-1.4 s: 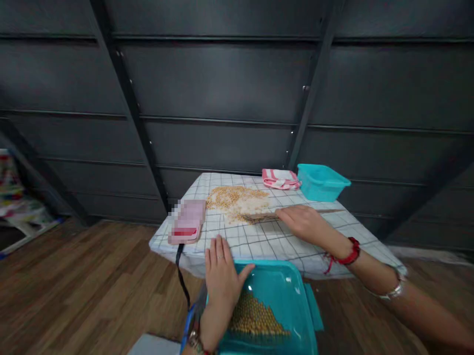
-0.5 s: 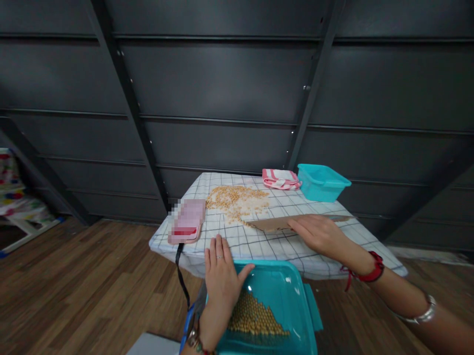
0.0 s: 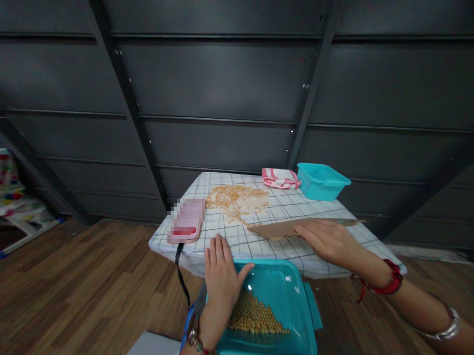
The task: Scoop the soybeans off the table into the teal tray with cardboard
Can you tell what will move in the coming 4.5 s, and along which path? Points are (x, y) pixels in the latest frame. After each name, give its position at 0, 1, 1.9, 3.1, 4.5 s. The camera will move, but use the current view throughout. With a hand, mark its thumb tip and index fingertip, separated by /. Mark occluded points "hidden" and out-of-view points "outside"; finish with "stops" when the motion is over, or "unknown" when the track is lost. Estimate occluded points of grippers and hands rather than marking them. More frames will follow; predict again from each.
right hand: (307, 232)/(295, 230) (303, 232)/(291, 231) (298, 227)/(289, 227) (319, 228)/(303, 230) (307, 229)/(295, 231)

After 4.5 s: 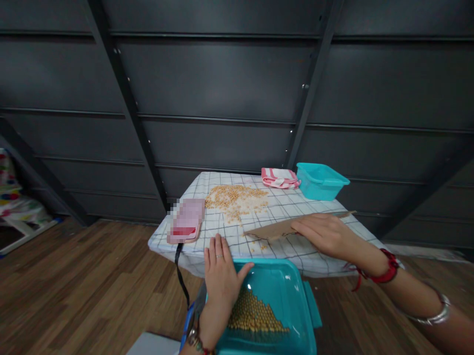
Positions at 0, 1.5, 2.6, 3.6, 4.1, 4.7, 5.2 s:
brown cardboard piece: (293, 226) (301, 233) (309, 255) (286, 207) (287, 215) (287, 217) (284, 214)
right hand: (305, 227)/(293, 229) (310, 237)/(297, 239) (323, 255)/(312, 261) (286, 209)/(279, 209) (290, 215)/(283, 216) (292, 219)/(283, 220) (286, 216)/(278, 216)

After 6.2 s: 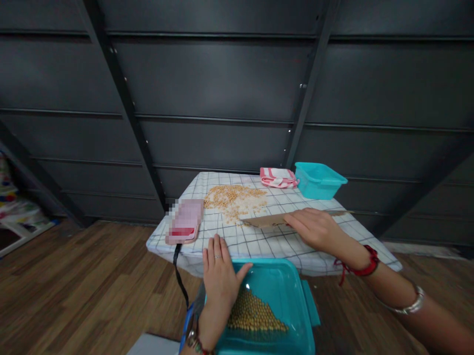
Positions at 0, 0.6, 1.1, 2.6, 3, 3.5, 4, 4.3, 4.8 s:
brown cardboard piece: (288, 219) (288, 225) (289, 229) (291, 225) (286, 215) (278, 217) (279, 223) stops
right hand: (293, 222)/(285, 222) (294, 229)/(285, 228) (297, 233)/(288, 234) (296, 228)/(287, 228) (288, 215)/(282, 216) (276, 220)/(271, 221) (281, 230)/(275, 230) (285, 230)/(279, 231) (285, 228)/(278, 228)

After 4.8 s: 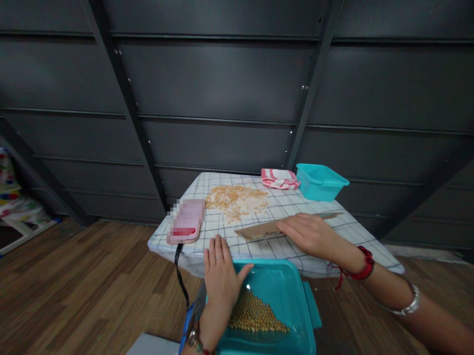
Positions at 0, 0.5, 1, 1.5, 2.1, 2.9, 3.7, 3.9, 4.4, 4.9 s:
brown cardboard piece: (281, 226) (283, 228) (285, 233) (297, 238) (302, 243) (308, 244) (277, 203) (278, 201) (274, 188) (274, 191)
right hand: (286, 229)/(279, 230) (289, 232)/(281, 233) (296, 235)/(286, 236) (314, 236)/(299, 240) (310, 246)/(298, 250) (320, 240)/(307, 241) (276, 201)/(271, 201) (278, 200)/(271, 199) (273, 194)/(266, 194) (275, 195)/(266, 196)

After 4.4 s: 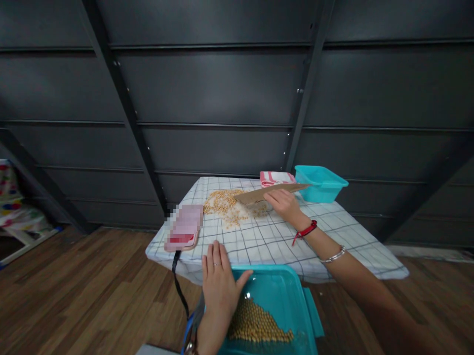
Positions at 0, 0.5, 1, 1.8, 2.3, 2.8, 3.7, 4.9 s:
brown cardboard piece: (270, 192) (270, 195) (270, 198) (269, 199) (269, 201) (270, 202) (273, 210) (273, 211)
right hand: (269, 198)/(262, 198) (270, 199)/(262, 200) (273, 201)/(265, 202) (272, 204)/(263, 206) (275, 207)/(264, 209) (276, 207)/(265, 209) (285, 212)/(272, 213) (280, 212)/(271, 215)

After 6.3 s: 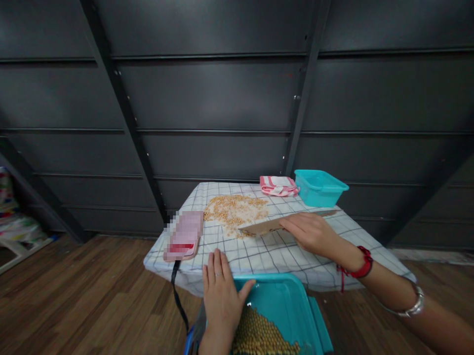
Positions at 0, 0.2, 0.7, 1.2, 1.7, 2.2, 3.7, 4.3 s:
brown cardboard piece: (282, 223) (282, 225) (290, 235) (291, 235) (303, 232) (307, 237) (302, 246) (304, 249)
right hand: (291, 227)/(281, 229) (289, 227)/(278, 228) (301, 236)/(289, 237) (306, 239)/(293, 240) (312, 233)/(298, 234) (316, 238)/(301, 239) (313, 248)/(298, 249) (319, 252)/(303, 254)

